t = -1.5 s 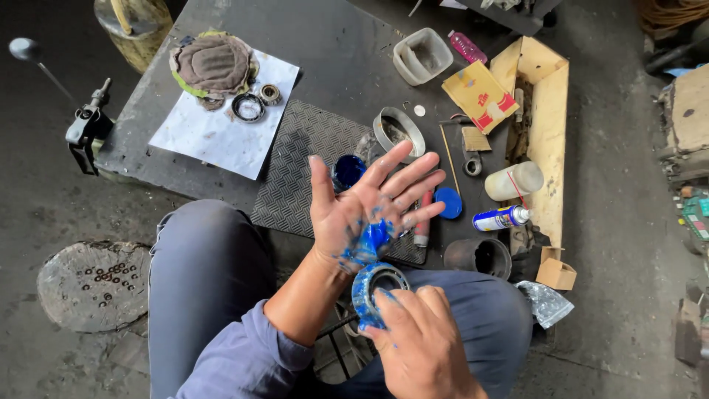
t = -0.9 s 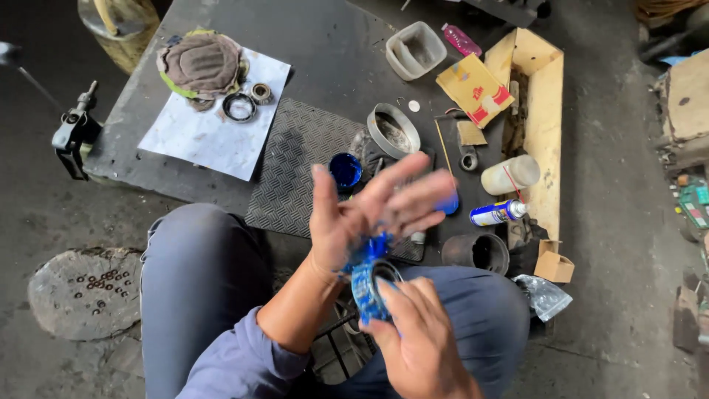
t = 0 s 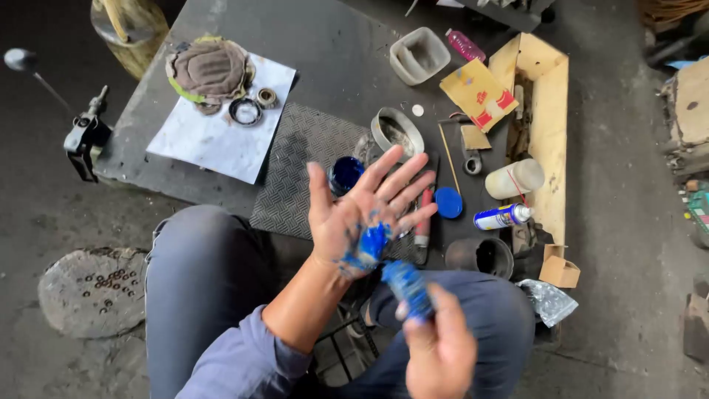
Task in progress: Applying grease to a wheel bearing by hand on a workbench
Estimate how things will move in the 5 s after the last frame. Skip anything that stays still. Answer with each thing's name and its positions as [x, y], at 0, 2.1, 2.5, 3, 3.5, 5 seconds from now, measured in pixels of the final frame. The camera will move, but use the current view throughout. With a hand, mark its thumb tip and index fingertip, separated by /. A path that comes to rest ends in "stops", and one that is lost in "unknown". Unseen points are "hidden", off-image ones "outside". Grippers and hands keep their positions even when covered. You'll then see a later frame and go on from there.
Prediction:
wheel bearing coated in blue grease: [407, 289] [237, 126] [322, 78] [455, 244] [390, 309] [390, 316]
left hand: [311, 165]/[403, 148] [336, 103]/[391, 94] [357, 112]/[329, 87] [318, 157]/[395, 137] [336, 173]/[432, 157] [327, 169]/[433, 160]
right hand: [415, 317]/[414, 290] [347, 173]/[355, 111] [358, 153]/[380, 83] [490, 253]/[468, 246] [373, 332]/[394, 306] [371, 351]/[388, 320]

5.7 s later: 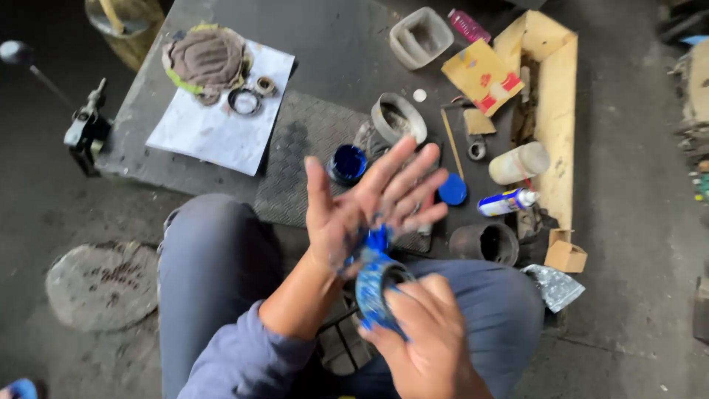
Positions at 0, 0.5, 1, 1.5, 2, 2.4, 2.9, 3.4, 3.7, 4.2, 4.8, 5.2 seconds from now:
wheel bearing coated in blue grease: [383, 293] [373, 287] [391, 278] [381, 275] [376, 269] [417, 245] [398, 246] [391, 236] [390, 244] [437, 190] [490, 166] [489, 170]
left hand: [311, 162]/[415, 141] [311, 182]/[426, 170] [314, 166]/[411, 150] [333, 166]/[423, 156] [319, 159]/[399, 143] [309, 156]/[399, 136] [355, 164]/[402, 144] [325, 174]/[377, 152] [322, 179]/[370, 154] [364, 55]/[431, 79] [394, 89]/[396, 92] [402, 92]/[398, 95]
right hand: [364, 322]/[378, 309] [354, 313]/[378, 312] [375, 304]/[396, 303] [362, 303]/[383, 294] [360, 295]/[370, 270] [422, 271]/[432, 239] [419, 239]/[409, 240] [394, 253]/[395, 243] [390, 263]/[396, 242] [463, 181]/[451, 185] [526, 158]/[481, 141] [522, 166]/[507, 177]

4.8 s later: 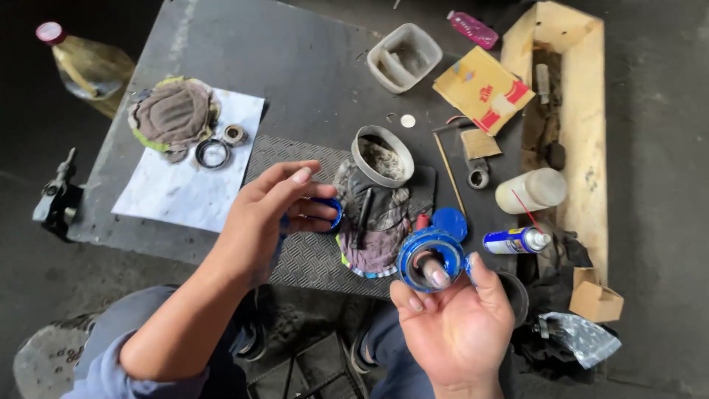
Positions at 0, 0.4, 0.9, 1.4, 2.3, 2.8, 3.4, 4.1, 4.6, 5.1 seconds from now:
wheel bearing coated in blue grease: [431, 260] [425, 270] [365, 397] outside outside outside outside outside outside outside
left hand: [305, 175]/[320, 168] [308, 183]/[317, 176] [168, 289]/[266, 264] [187, 308]/[290, 311] [189, 339]/[325, 311] [203, 321]/[330, 323] [224, 304]/[349, 300] [219, 332]/[356, 336] [199, 336]/[332, 347] [182, 339]/[305, 292]
right hand: [472, 255]/[423, 224] [468, 265]/[448, 281] outside/[385, 375] outside outside outside outside outside outside outside

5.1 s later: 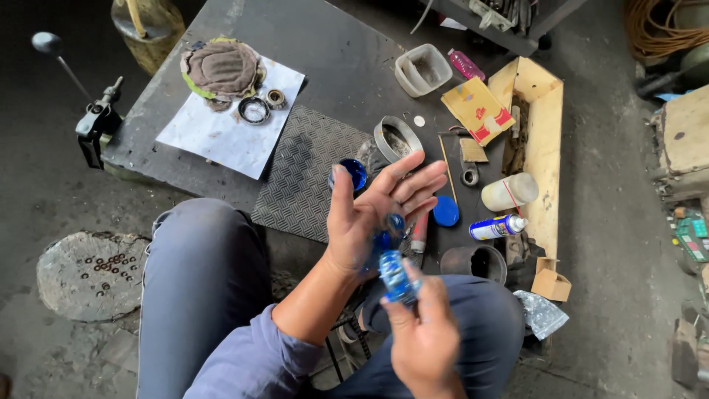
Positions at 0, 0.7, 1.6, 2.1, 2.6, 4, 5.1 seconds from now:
wheel bearing coated in blue grease: [397, 278] [401, 295] [394, 283] [396, 280] [379, 279] [427, 244] [398, 242]
left hand: [338, 170]/[423, 153] [341, 168]/[436, 165] [353, 168]/[448, 184] [358, 174]/[447, 183] [356, 183]/[448, 191] [356, 165]/[418, 172] [329, 177]/[379, 155]
right hand: [388, 300]/[408, 265] [386, 322]/[402, 295] [378, 316]/[393, 281] [380, 302]/[390, 273] [366, 305]/[369, 282] [442, 252]/[436, 230] [412, 250]/[408, 237]

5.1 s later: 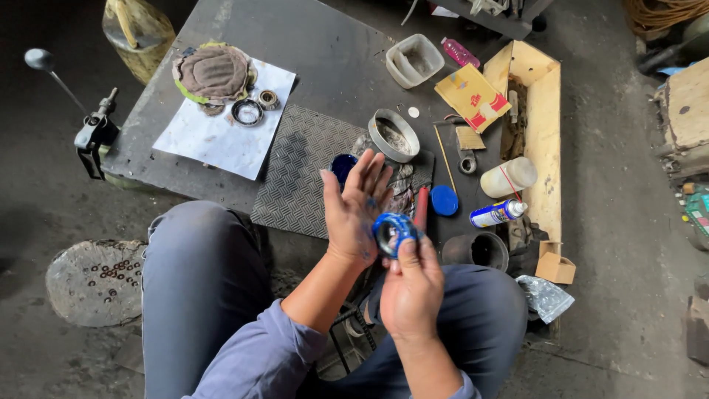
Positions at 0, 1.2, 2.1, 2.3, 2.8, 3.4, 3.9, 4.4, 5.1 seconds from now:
wheel bearing coated in blue grease: [394, 235] [368, 279] [387, 297] [379, 292] [379, 306] [370, 275] [370, 265] [361, 256] [372, 279]
left hand: [323, 174]/[372, 150] [314, 163]/[405, 150] [329, 161]/[426, 161] [330, 163]/[432, 169] [329, 166]/[431, 169] [326, 167]/[428, 169] [329, 168]/[422, 171] [322, 164]/[413, 160] [304, 160]/[419, 163]
right hand: [408, 242]/[404, 229] [362, 305]/[367, 279] [374, 334]/[387, 306] [367, 328]/[379, 292] [372, 349]/[383, 311] [362, 305]/[369, 273] [359, 293]/[367, 263] [349, 283]/[353, 255] [367, 309]/[377, 272]

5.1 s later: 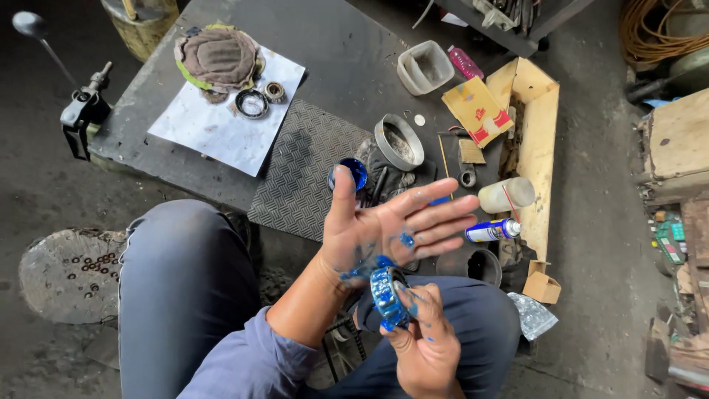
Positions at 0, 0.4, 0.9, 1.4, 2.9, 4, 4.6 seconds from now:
wheel bearing coated in blue grease: [391, 296] [416, 262] [455, 281] [468, 263] [444, 206] [435, 222] [403, 240]
left hand: [337, 171]/[454, 185] [312, 158]/[380, 150] [411, 190]/[386, 154] [389, 224]/[362, 200] [404, 134]/[395, 137] [362, 137]/[433, 151] [377, 151]/[418, 158]
right hand: [384, 326]/[396, 288] [433, 262]/[431, 266] [480, 287]/[470, 297] [494, 265]/[483, 277] [458, 208]/[450, 190] [441, 234]/[446, 207] [413, 240]/[406, 223]

